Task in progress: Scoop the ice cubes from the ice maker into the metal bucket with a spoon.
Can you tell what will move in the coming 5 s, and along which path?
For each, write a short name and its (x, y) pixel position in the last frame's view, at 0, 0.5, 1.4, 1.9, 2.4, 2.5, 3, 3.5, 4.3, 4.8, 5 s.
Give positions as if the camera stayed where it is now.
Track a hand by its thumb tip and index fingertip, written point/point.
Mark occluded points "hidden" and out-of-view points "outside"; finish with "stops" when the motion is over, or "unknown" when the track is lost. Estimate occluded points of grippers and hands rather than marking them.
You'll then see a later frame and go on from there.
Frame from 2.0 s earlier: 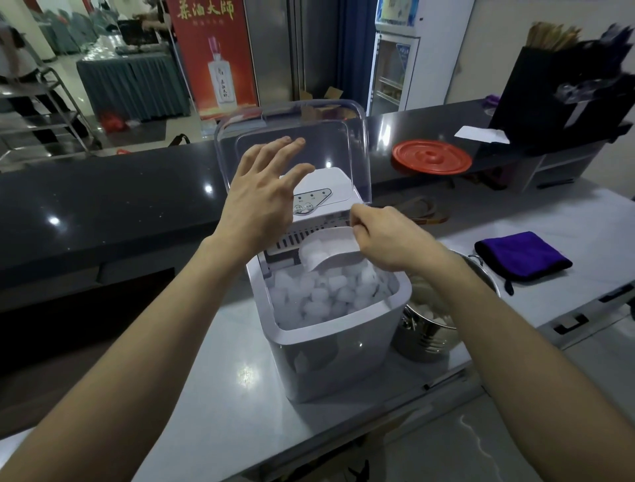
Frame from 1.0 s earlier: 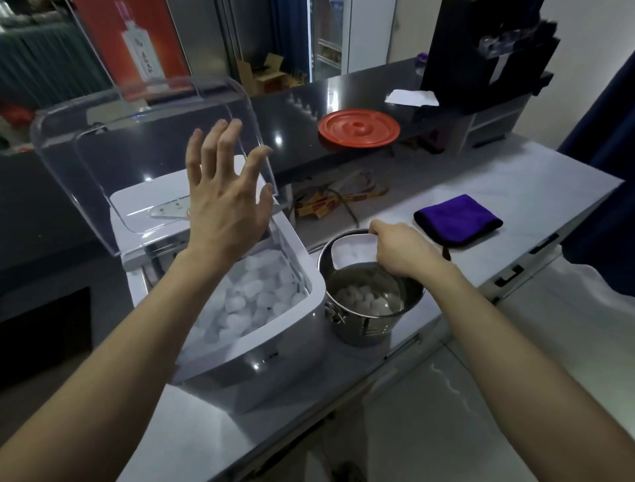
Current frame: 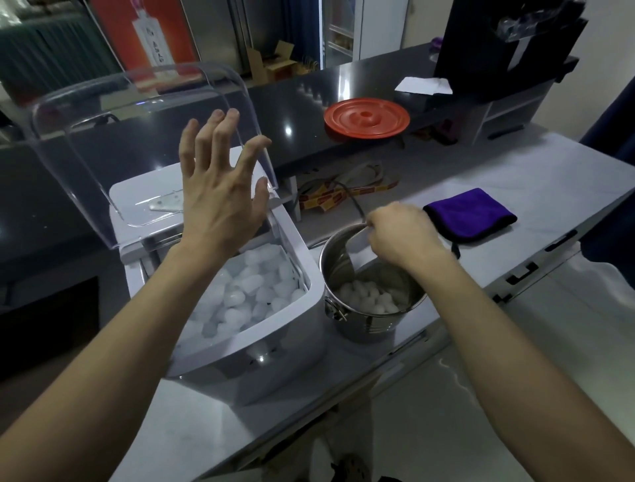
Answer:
white plastic ice scoop: (361, 248) (267, 244) (255, 261) (260, 282) (247, 290) (243, 293) (234, 294) (232, 287) (237, 249) (283, 219) (308, 210)
left hand: (261, 172)/(258, 132) (200, 174)/(208, 132) (174, 186)/(190, 144) (170, 188)/(185, 150) (171, 188)/(187, 151) (170, 189)/(188, 151) (168, 188)/(187, 149) (173, 191)/(183, 142) (154, 187)/(184, 140) (229, 179)/(232, 134) (264, 171)/(252, 133)
right hand: (379, 227)/(377, 228) (286, 213)/(288, 216) (252, 228)/(256, 234) (255, 236)/(256, 238) (252, 255)/(247, 256) (256, 256)/(250, 262) (256, 266)/(250, 269) (259, 258)/(245, 256) (270, 220)/(252, 227) (322, 198)/(303, 206) (344, 189)/(328, 197)

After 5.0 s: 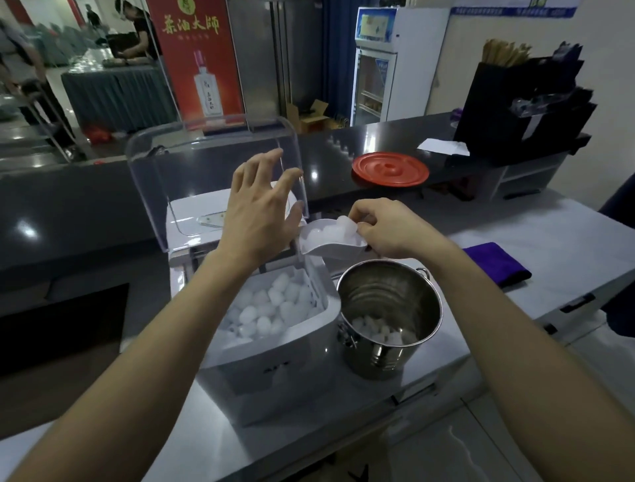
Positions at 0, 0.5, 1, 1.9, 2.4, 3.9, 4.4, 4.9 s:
white plastic ice scoop: (332, 240) (372, 277) (362, 308) (308, 240) (283, 264) (276, 283) (225, 276) (218, 280)
left hand: (298, 202)/(293, 171) (308, 205)/(296, 180) (305, 205)/(297, 182) (256, 197)/(255, 161) (237, 210)/(244, 176) (230, 210)/(247, 178) (209, 223)/(230, 190) (196, 224)/(225, 194)
right hand: (366, 225)/(351, 230) (395, 254)/(383, 259) (386, 284)/(377, 283) (329, 212)/(328, 217) (289, 231)/(272, 234) (264, 245)/(251, 253) (233, 244)/(244, 247) (240, 248)/(227, 244)

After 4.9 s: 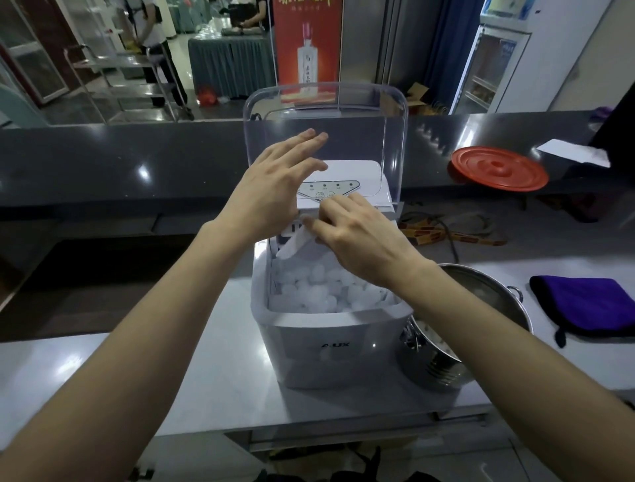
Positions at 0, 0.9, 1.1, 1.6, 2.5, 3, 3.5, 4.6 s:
white plastic ice scoop: (298, 246) (324, 284) (319, 285) (313, 284) (309, 280) (317, 267) (353, 242) (458, 291)
left hand: (288, 189)/(320, 164) (281, 188)/(321, 165) (281, 188)/(321, 165) (283, 189)/(321, 167) (282, 191)/(323, 166) (284, 190)/(325, 160) (285, 184)/(329, 153) (372, 204)/(404, 167)
right hand: (325, 220)/(312, 214) (330, 261)/(344, 267) (333, 262)/(340, 264) (338, 262)/(336, 272) (338, 260)/(329, 269) (346, 246)/(332, 251) (383, 223)/(377, 232) (505, 283)/(491, 280)

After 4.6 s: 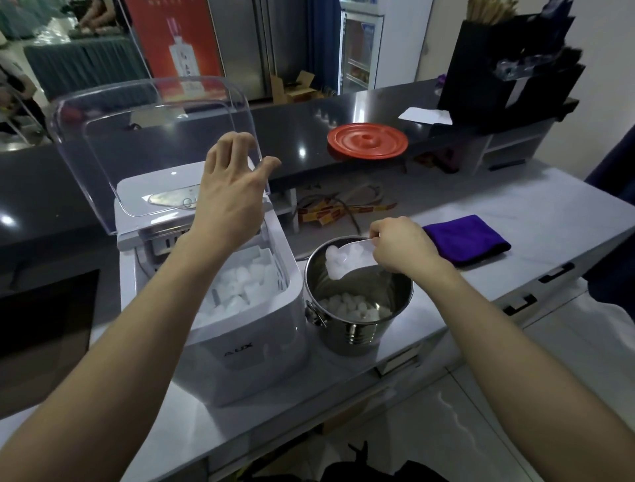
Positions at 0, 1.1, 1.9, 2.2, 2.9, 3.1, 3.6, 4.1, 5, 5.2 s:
white plastic ice scoop: (352, 259) (288, 224) (246, 257) (244, 266) (235, 286) (238, 286) (235, 287) (220, 296) (217, 284) (214, 268)
left hand: (247, 198)/(268, 156) (194, 201)/(226, 149) (164, 212)/(200, 163) (163, 212)/(201, 160) (146, 210)/(190, 164) (146, 209)/(189, 164) (148, 212)/(191, 165) (150, 212)/(192, 163) (148, 210)/(191, 160) (140, 206)/(190, 160)
right hand: (386, 242)/(376, 242) (316, 197)/(312, 205) (239, 225)/(225, 231) (243, 239)/(243, 239) (240, 258)/(237, 266) (246, 258)/(242, 268) (246, 259)/(243, 272) (234, 263)/(232, 274) (241, 250)/(224, 255) (239, 239)/(223, 242)

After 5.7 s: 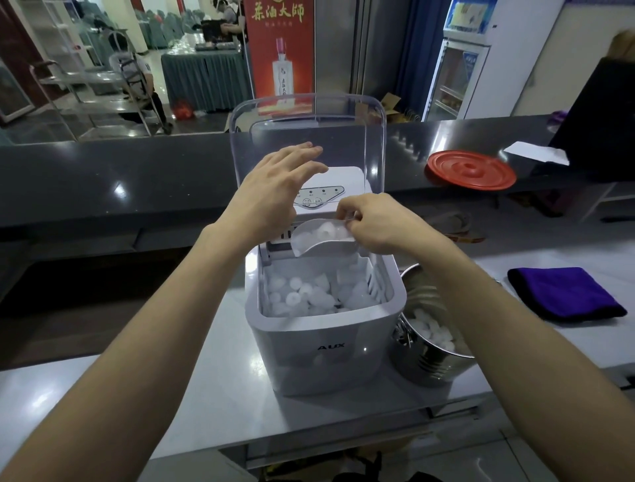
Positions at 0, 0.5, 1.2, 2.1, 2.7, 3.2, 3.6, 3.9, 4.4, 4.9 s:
white plastic ice scoop: (322, 240) (407, 232) (446, 297) (383, 248) (331, 278) (332, 291) (329, 288) (313, 283) (311, 294) (303, 296)
left hand: (277, 195)/(322, 164) (342, 197)/(380, 165) (345, 190)/(376, 158) (315, 200)/(353, 165) (288, 203)/(323, 178) (289, 207)/(325, 177) (287, 204)/(313, 183) (288, 196)/(296, 174) stops
right hand: (356, 219)/(339, 220) (445, 219)/(426, 221) (484, 286)/(471, 282) (409, 224)/(403, 227) (337, 248)/(332, 252) (342, 266)/(338, 270) (340, 262)/(334, 264) (332, 257)/(327, 256) (330, 268)/(320, 270) (327, 276)/(317, 273)

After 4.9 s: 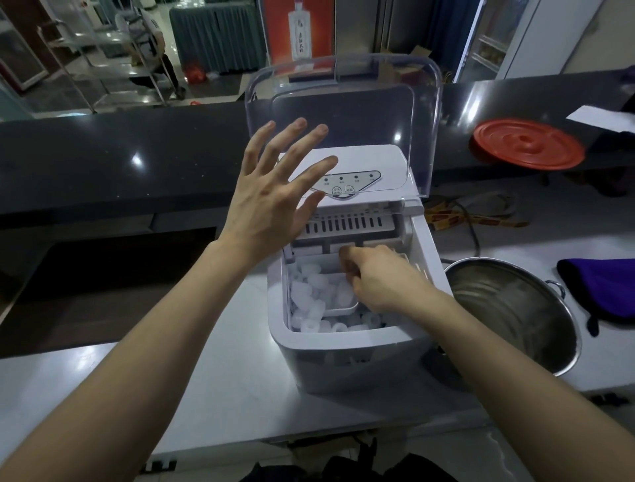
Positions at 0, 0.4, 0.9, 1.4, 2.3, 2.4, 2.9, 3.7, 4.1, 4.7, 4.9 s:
white plastic ice scoop: (330, 296) (334, 288) (343, 271) (382, 246) (498, 299) (501, 303) (497, 271) (356, 273) (349, 285) (355, 299) (343, 303)
left hand: (317, 184)/(323, 153) (317, 181)/(326, 151) (305, 180)/(330, 151) (322, 164)/(348, 145) (440, 183)/(448, 160) (440, 183)/(447, 160) (427, 182)/(441, 158) (329, 169)/(350, 147) (327, 175)/(351, 145) (326, 180)/(350, 149) (327, 181)/(350, 149)
right hand: (357, 274)/(346, 270) (361, 270)/(350, 268) (375, 248)/(362, 248) (422, 225)/(410, 229) (552, 306)/(540, 296) (554, 310)/(544, 295) (546, 259)/(541, 263) (358, 243)/(349, 236) (345, 249)/(331, 245) (364, 270)/(357, 274) (359, 278)/(353, 280)

